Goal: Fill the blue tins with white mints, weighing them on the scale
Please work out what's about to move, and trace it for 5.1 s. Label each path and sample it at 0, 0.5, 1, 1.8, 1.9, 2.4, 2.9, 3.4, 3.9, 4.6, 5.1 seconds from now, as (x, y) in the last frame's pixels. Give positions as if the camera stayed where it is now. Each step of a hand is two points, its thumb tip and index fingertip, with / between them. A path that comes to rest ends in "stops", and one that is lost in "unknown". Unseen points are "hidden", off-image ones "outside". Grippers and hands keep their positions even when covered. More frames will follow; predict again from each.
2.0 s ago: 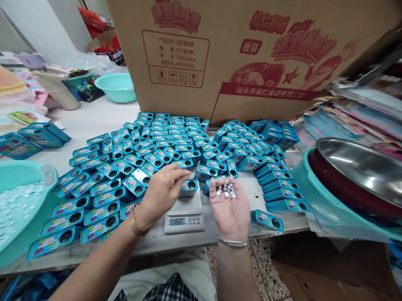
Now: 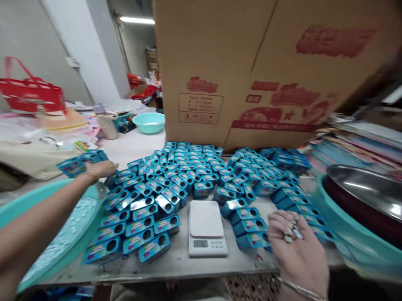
blue mint tin: hidden (312, 249) (284, 207) (210, 205) (210, 205) (210, 205) (215, 206) (216, 206) (212, 211) stops
handful of white mints: (293, 232) (391, 291) (384, 290) (260, 219) (254, 213) (240, 199) (225, 192) hidden hidden hidden hidden
left hand: (127, 159)/(118, 163) (312, 275)/(316, 237) (290, 219)/(284, 202) (196, 199)/(188, 168) (188, 203)/(183, 174) (196, 208)/(197, 182) (219, 210)/(221, 199) (218, 210)/(222, 196) (183, 201)/(181, 178) (47, 282)/outside (46, 278)/outside
right hand: (291, 220)/(299, 220) (394, 273)/outside (387, 276)/(398, 280) (260, 206)/(261, 207) (257, 202)/(256, 201) (245, 188)/(242, 189) (235, 182)/(231, 183) (231, 184)/(226, 185) (252, 186)/(248, 189) (30, 244)/(43, 226) outside/(5, 286)

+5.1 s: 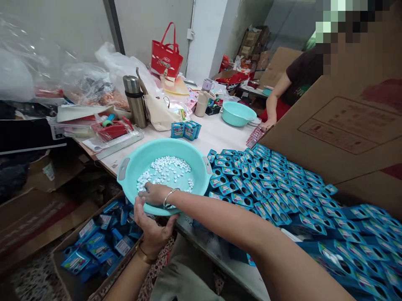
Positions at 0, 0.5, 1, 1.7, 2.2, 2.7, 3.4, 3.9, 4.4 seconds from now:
blue mint tin: (316, 256) (316, 256) (316, 256) (325, 255) stops
handful of white mints: hidden (169, 172) (203, 170) outside outside outside outside outside outside
left hand: (175, 211)/(139, 202) (175, 211)/(138, 200) (181, 210)/(146, 192) (358, 273)/(369, 250) (366, 275)/(373, 263) (363, 261)/(363, 233) (356, 257)/(357, 246) (350, 255)/(348, 246) (350, 253)/(344, 247)
right hand: (133, 200)/(143, 193) (170, 159)/(168, 166) (207, 152)/(203, 156) outside outside outside outside outside outside

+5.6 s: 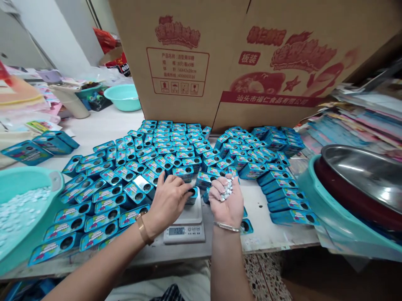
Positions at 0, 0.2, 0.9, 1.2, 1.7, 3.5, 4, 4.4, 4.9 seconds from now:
blue mint tin: (190, 195) (190, 194) (137, 174) (118, 166) (82, 152) stops
blue mint tin: (65, 140) (65, 140) (65, 140) (65, 140) (65, 140) (65, 140) (66, 145) (70, 109) (189, 187)
blue mint tin: (52, 143) (52, 143) (52, 143) (52, 143) (52, 143) (52, 143) (58, 151) (60, 114) (185, 200)
handful of white mints: (226, 189) (226, 189) (205, 196) (206, 196) (227, 198) hidden hidden (226, 195) (264, 233)
left hand: (190, 193)/(194, 189) (187, 190)/(190, 190) (195, 192)/(198, 193) (188, 188)/(195, 189) (169, 197)/(173, 186) (76, 142)/(76, 138) (61, 140)/(59, 134) (52, 120)/(46, 105) (184, 215)/(192, 183)
right hand: (235, 176)/(231, 178) (235, 176)/(231, 179) (213, 179)/(211, 180) (212, 180)/(212, 180) (234, 182)/(234, 185) unknown

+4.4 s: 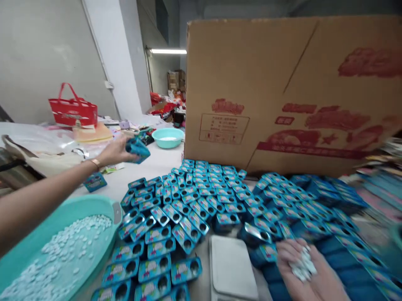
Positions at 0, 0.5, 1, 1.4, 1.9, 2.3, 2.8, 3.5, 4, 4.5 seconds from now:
blue mint tin: (141, 149) (244, 241) (243, 245) (241, 247) stops
blue mint tin: (135, 153) (248, 262) (243, 266) (243, 272) (232, 276) outside outside outside outside (401, 295)
handful of white mints: (303, 264) outside outside (320, 290) (312, 277) (291, 253) (270, 235) (273, 235) (359, 293) outside
left hand: (136, 160)/(134, 148) (256, 282)/(256, 239) (238, 275)/(255, 242) (234, 277)/(248, 237) (221, 284)/(234, 241) outside/(195, 294) outside outside/(249, 292) outside (373, 290)/(384, 272)
right hand: (293, 247)/(306, 251) outside (346, 284)/(354, 294) (320, 266)/(325, 273) (311, 255)/(318, 261) (294, 234)/(295, 239) (276, 217)/(271, 220) (281, 218)/(277, 221) (365, 268)/(369, 276) outside

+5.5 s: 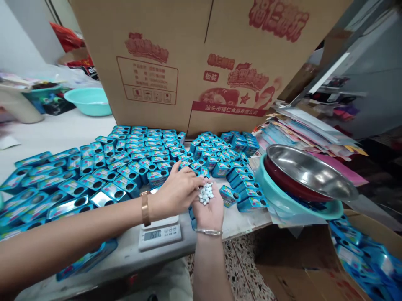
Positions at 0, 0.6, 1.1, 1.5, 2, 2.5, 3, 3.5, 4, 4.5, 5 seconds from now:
blue mint tin: hidden (160, 194) (66, 151) outside outside (2, 174) stops
blue mint tin: (229, 196) (229, 196) (229, 196) (229, 196) (229, 196) (234, 178) (157, 200) (147, 198) (147, 197) (155, 195) (157, 181)
handful of white mints: (205, 193) (216, 196) (207, 192) (232, 202) (268, 215) (280, 227) (206, 195) (183, 184) (175, 181) (186, 186) (182, 196)
left hand: (198, 188)/(204, 189) (166, 195)/(169, 178) (54, 159)/(49, 146) outside (178, 191)/(184, 172) (234, 191)/(230, 180) (161, 209)/(162, 192) (120, 214)/(117, 177) (148, 210)/(153, 183) (158, 202)/(161, 185) (155, 187)/(163, 178)
right hand: (210, 180)/(210, 180) (221, 185)/(222, 185) (208, 184)/(216, 182) unknown

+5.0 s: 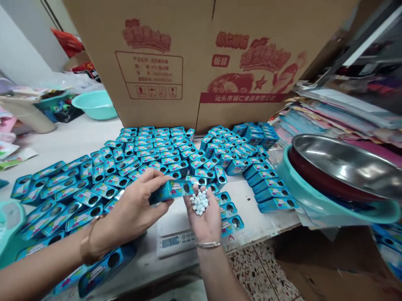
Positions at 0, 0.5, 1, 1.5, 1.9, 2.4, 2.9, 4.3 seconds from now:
blue mint tin: (171, 190) (187, 192) (177, 191) (174, 195) (172, 203) (172, 203) (171, 203) hidden
handful of white mints: (200, 201) (199, 195) (194, 199) (215, 197) (219, 199) (210, 197) (200, 193) (197, 187)
left hand: (171, 197)/(178, 186) (181, 196)/(197, 182) (177, 197)/(192, 181) (170, 202)/(176, 180) (162, 208)/(162, 173) (138, 220)/(144, 192) (164, 213)/(172, 193) (186, 192)/(188, 191)
right hand: (208, 186)/(205, 187) (204, 184)/(202, 183) (201, 185)/(200, 184) (221, 186)/(220, 185) (223, 185)/(223, 187) (214, 183)/(215, 185) (207, 177)/(205, 180) (204, 173)/(201, 176)

